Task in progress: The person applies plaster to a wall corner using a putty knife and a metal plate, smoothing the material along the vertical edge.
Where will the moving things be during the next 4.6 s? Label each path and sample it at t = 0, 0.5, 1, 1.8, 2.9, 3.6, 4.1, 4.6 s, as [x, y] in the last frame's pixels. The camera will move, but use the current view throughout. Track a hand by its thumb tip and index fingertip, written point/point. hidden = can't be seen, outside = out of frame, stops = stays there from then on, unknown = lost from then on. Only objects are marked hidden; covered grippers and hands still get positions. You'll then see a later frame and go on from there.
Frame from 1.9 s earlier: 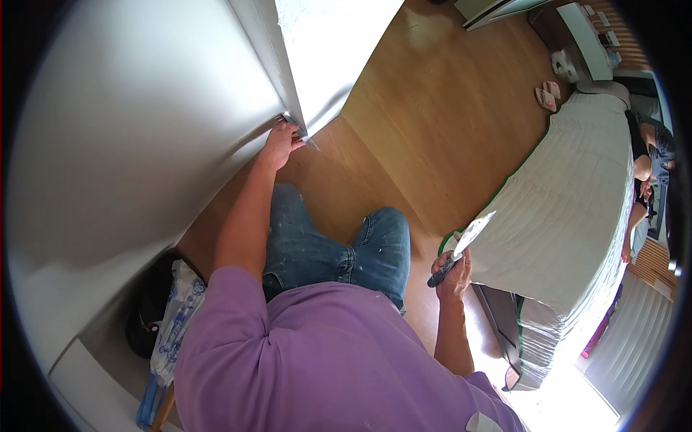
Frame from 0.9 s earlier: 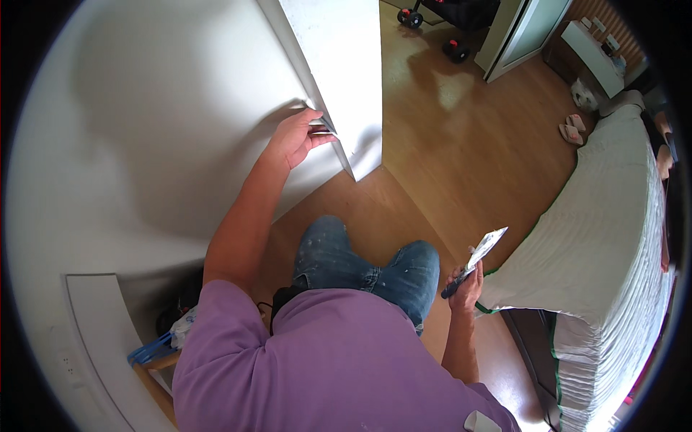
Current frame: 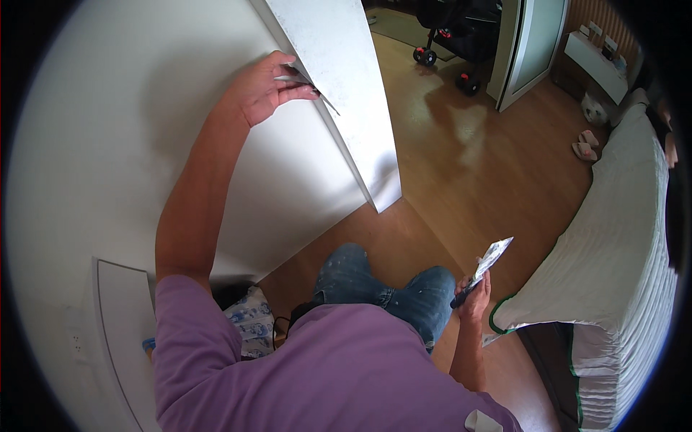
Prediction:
flat metal plate: [307, 83] [280, 39] outside [369, 228] [374, 213] [358, 186] [342, 146] [318, 106]
putty knife: [484, 267] [481, 262] [482, 263] [486, 264] [491, 266] [498, 273] [498, 265] [495, 263]
left hand: [295, 55]/[302, 61] [264, 8]/[275, 21] outside [360, 225]/[365, 225] [370, 203]/[375, 205] [355, 177]/[361, 180] [331, 130]/[336, 136] [300, 82]/[309, 90]
right hand: [485, 273]/[478, 267] [482, 269]/[474, 264] [482, 269]/[475, 264] [484, 256]/[482, 250] [489, 262]/[485, 258] [494, 272]/[489, 263] [492, 269]/[486, 258] [492, 268]/[484, 255]

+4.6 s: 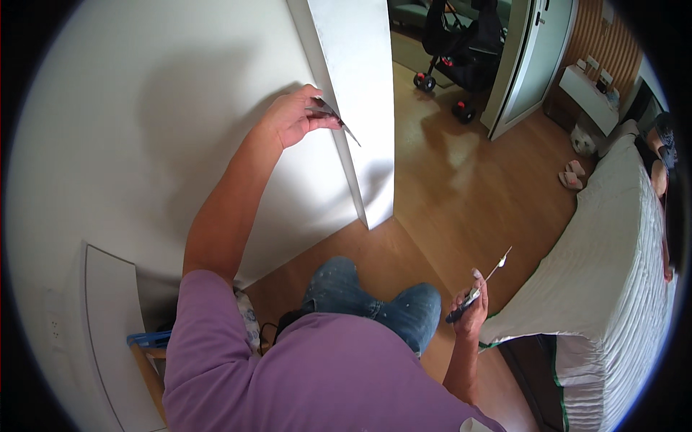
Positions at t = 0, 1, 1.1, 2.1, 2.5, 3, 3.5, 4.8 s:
flat metal plate: [333, 116] outside outside hidden hidden outside [413, 263] [460, 334]
putty knife: [486, 280] [479, 274] [479, 273] [476, 268] [478, 263] [478, 262] [480, 261] [472, 194]
left hand: [321, 89]/[326, 98] outside outside unknown

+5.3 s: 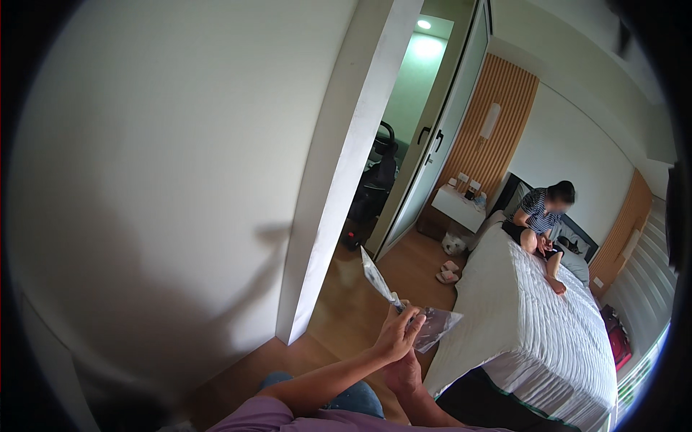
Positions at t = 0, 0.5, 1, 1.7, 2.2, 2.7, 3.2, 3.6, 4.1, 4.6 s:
flat metal plate: [436, 327] [492, 317] [468, 295] [405, 2] outside [370, 13] [360, 75] [356, 91] [341, 119] [295, 282]
putty knife: [379, 284] [394, 297] [411, 306] [345, 359] [328, 375] [325, 372] [323, 371] [325, 373] [324, 375] [317, 372]
left hand: [422, 317]/[420, 312] [375, 329]/[382, 308] [386, 324]/[394, 323] [325, 370]/[330, 374] [314, 385]/[321, 382] [316, 380]/[314, 388] [314, 380]/[312, 388] [313, 385]/[317, 389] [309, 390]/[315, 392] [304, 387]/[310, 389]
right hand: [413, 339]/[400, 330] [497, 330]/[495, 326] [478, 311]/[477, 297] [430, 26]/[414, 1] outside [384, 21]/[386, 11] [359, 89]/[360, 74] [351, 114]/[353, 99] [336, 140]/[334, 118] [291, 303]/[277, 275]

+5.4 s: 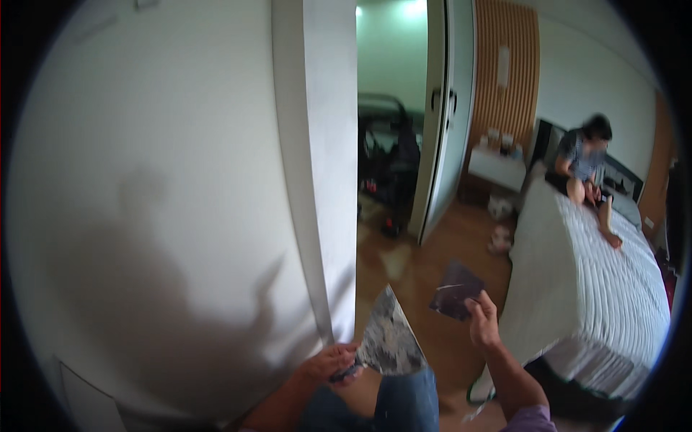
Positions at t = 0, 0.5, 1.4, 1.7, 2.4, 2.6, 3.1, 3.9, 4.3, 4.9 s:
flat metal plate: [457, 292] [544, 51] hidden hidden hidden hidden outside [310, 13] outside hidden
putty knife: [384, 346] [495, 198] [464, 178] [455, 185] [419, 177] [405, 176] [378, 197] [345, 250] [308, 88] outside
left hand: [349, 350]/[368, 356] [459, 245]/[471, 238] [384, 238]/[412, 214] [369, 225]/[395, 220] [334, 203]/[370, 237] [318, 205]/[354, 237] [296, 222]/[330, 246] [280, 251]/[311, 271] [214, 103]/[263, 131] outside
right hand: [466, 304]/[464, 291] [566, 68]/[562, 66] unknown

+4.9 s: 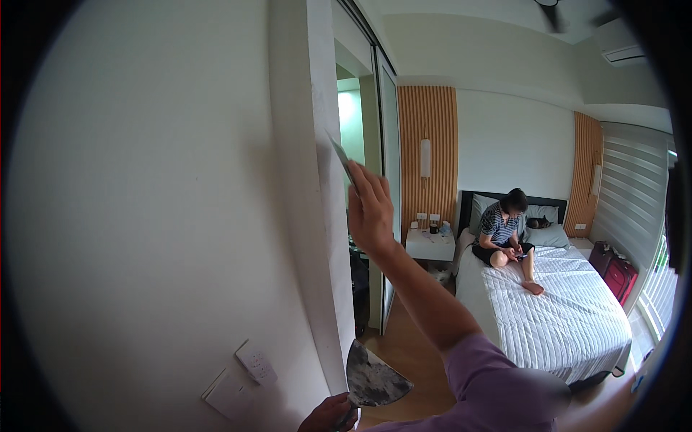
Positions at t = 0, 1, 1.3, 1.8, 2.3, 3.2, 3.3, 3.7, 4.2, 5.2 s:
flat metal plate: [342, 158] [441, 277] [432, 260] outside outside outside outside outside hidden hidden
putty knife: [371, 383] [404, 285] [418, 310] [216, 8] [189, 44] [207, 34] [207, 34] [216, 37] [230, 34] [230, 35]
left hand: [352, 401]/[364, 400] [410, 314]/[403, 308] [407, 329]/[394, 321] [199, 76]/[200, 99] [180, 103]/[181, 118] [193, 98]/[190, 116] [194, 99]/[191, 116] [203, 102]/[192, 113] [214, 100]/[203, 111] [212, 101]/[203, 111]
right hand: [357, 193]/[355, 165] [450, 274]/[439, 273] [443, 253]/[431, 251] [413, 13]/[406, 1] outside outside outside outside outside outside

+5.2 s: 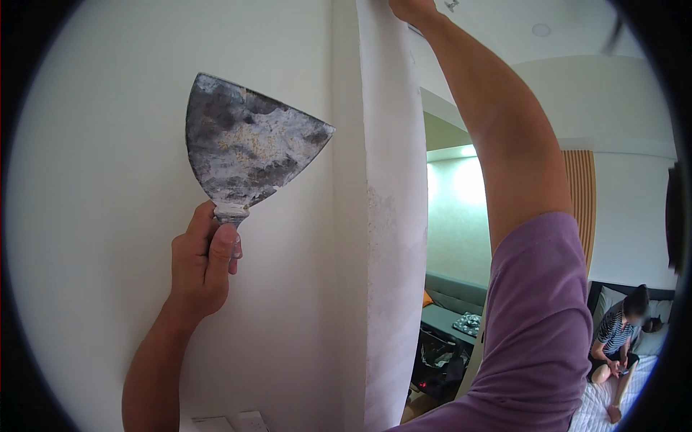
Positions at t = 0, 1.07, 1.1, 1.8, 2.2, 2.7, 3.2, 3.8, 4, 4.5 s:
flat metal plate: hidden [411, 4] [406, 4] [398, 6] [395, 9] [406, 17] [386, 28] [420, 264] [449, 247] [507, 161]
putty knife: [247, 153] [246, 152] [239, 154] [242, 150] [243, 149] [236, 153] [230, 150] [350, 301] [353, 319] [205, 213]
right hand: outside [434, 10]/outside [427, 8]/outside [415, 11]/outside [407, 14]/outside [429, 27]/outside [404, 35]/[377, 15] [461, 247]/[435, 255] [475, 250]/[443, 245] [499, 189]/[504, 161]

